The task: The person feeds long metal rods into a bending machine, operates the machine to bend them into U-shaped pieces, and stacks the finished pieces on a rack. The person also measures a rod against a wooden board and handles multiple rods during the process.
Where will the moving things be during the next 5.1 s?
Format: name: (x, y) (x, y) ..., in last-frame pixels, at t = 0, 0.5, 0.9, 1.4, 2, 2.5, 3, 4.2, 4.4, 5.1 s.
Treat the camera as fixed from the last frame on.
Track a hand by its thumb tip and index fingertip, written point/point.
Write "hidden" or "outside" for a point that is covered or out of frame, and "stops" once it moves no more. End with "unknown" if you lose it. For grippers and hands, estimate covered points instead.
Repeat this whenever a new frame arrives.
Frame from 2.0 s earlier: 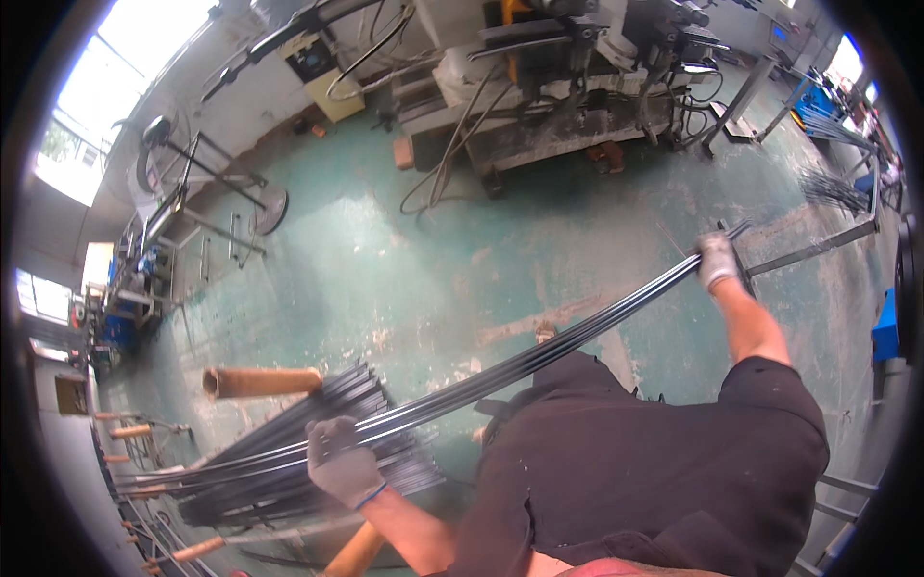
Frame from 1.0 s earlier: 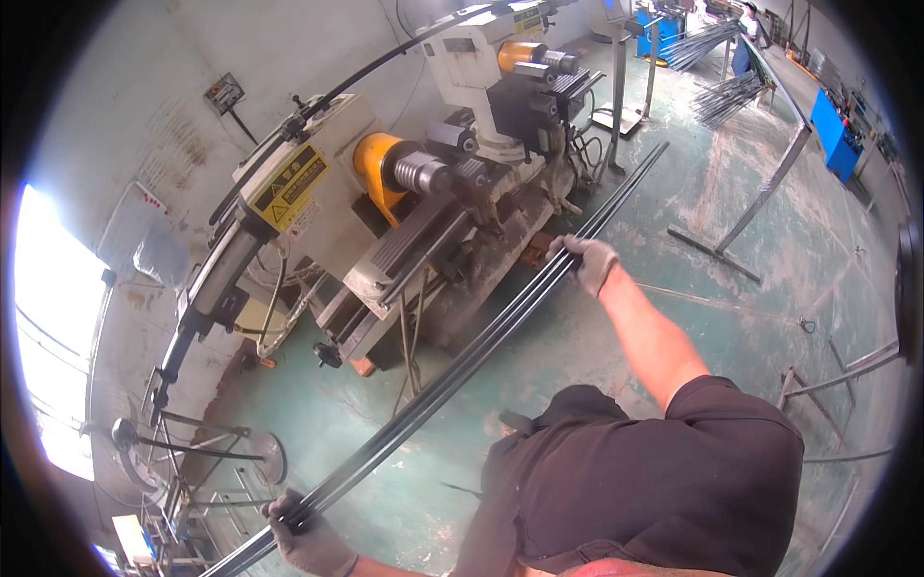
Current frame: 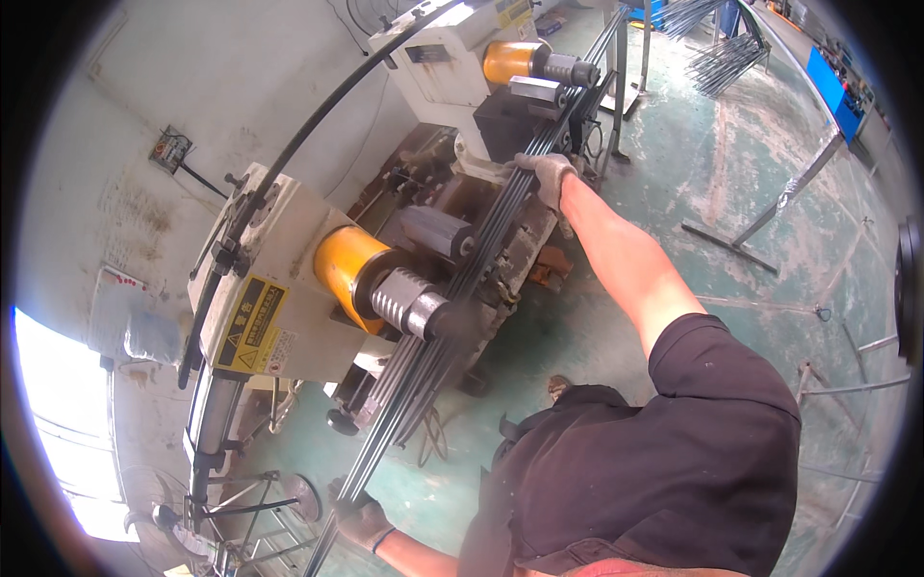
bundle of long dark metal rods: (494, 231) (501, 212) (510, 198) (516, 186) (501, 206) (500, 205) (499, 199) (501, 204) (505, 199) (498, 216)
left hand: (331, 497)/(327, 484) (344, 462)/(342, 454) (335, 459)/(336, 450) (334, 462)/(336, 452) (332, 452)/(338, 442) (334, 455)/(342, 449) (337, 460)/(342, 455) (344, 445)/(351, 439) (341, 440)/(350, 436) (348, 452)/(353, 444)
right hand: (517, 156)/(510, 162) (510, 173)/(509, 181) (529, 147)/(526, 158) (530, 134)/(526, 145) (513, 158)/(514, 173) (507, 163)/(506, 175) (506, 161)/(506, 176) (520, 152)/(517, 160) (524, 155)/(522, 161) (533, 141)/(534, 149)

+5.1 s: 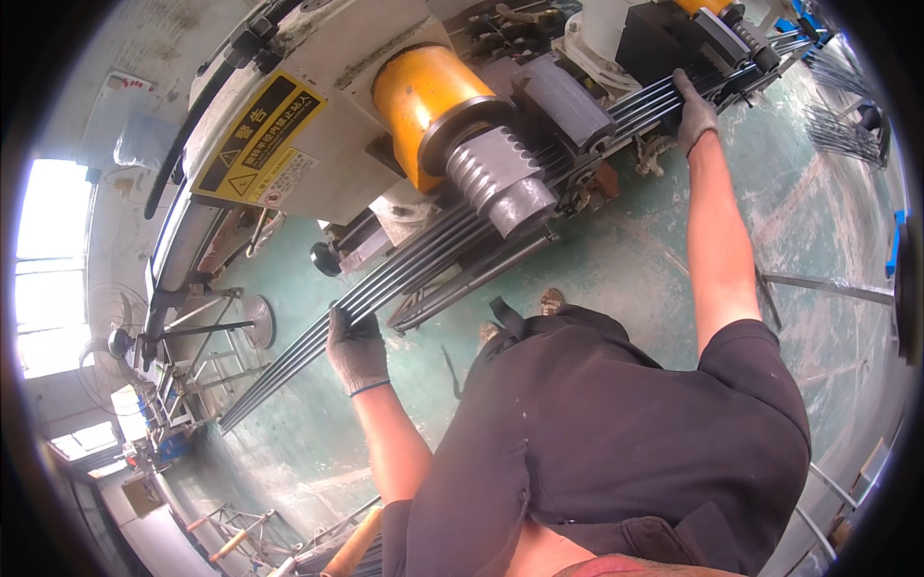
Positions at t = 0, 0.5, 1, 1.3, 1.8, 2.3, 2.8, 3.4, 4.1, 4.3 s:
bundle of long dark metal rods: (614, 123) (640, 112) (647, 99) (647, 99) (647, 99) (647, 99) (769, 59) (800, 59) (637, 102) (637, 102)
left hand: (328, 312)/(337, 303) (407, 307)/(391, 303) (464, 369)/(459, 370) (516, 333)/(512, 336) (594, 269)/(589, 268) (669, 201)/(659, 202) (705, 187)/(696, 191) (717, 184)/(709, 191) (725, 265)/(719, 268) (693, 314)/(686, 318)
right hand: (676, 71)/(670, 79) (683, 75)/(671, 87) (714, 248)/(695, 258) (736, 219)/(725, 225) (789, 125)/(781, 130) (785, 48)/(774, 57) (773, 31)/(766, 35) (771, 32)/(766, 34) (776, 42)/(762, 43) (754, 103)/(754, 112)

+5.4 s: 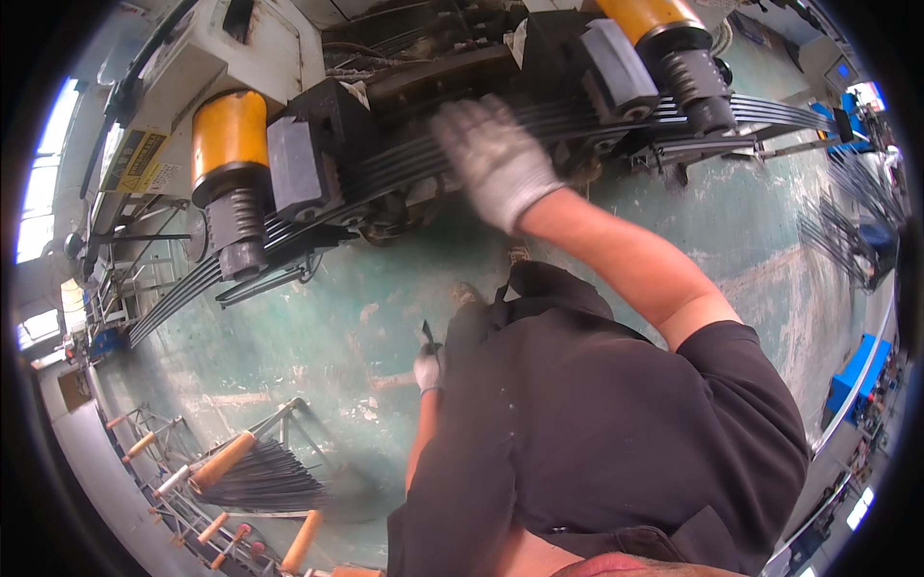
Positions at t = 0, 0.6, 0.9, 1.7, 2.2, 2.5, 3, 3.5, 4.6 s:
bundle of long dark metal rods: (448, 150) (448, 150) (448, 150) (448, 150) (482, 125) (481, 132) (534, 152) (516, 179) (507, 181)
left hand: (438, 346)/(435, 344) (387, 333)/(391, 331) (391, 333)/(393, 332) (183, 302)/(193, 296) (130, 268)/(130, 285) (111, 263)/(99, 277) unknown
right hand: (465, 155)/(442, 117) (502, 156)/(485, 102) (500, 151)/(478, 97) (600, 126)/(607, 94) (729, 72)/(755, 73) (767, 61)/(805, 64) unknown

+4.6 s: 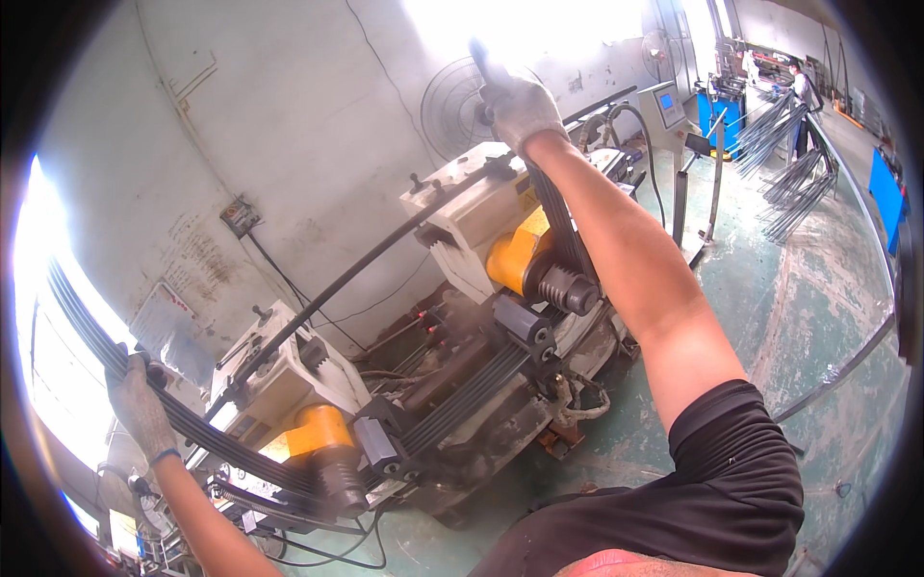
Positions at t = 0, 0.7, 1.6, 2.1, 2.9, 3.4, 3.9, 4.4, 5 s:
bundle of long dark metal rods: (465, 400) (479, 401) (476, 408) (466, 422) (849, 414) hidden hidden hidden hidden
left hand: (131, 351)/(129, 343) (158, 394)/(150, 386) (157, 409)/(148, 410) (152, 440)/(149, 438) (561, 557)/(566, 553) (724, 519)/(728, 517) (731, 505)/(722, 504) outside outside
right hand: (479, 89)/(493, 88) (510, 111)/(518, 109) (506, 392)/(508, 395) (499, 369)/(492, 375) (866, 355)/(856, 368) (891, 308)/(890, 320) (876, 301)/(878, 306) (872, 276)/(877, 272) (790, 474)/(786, 466)

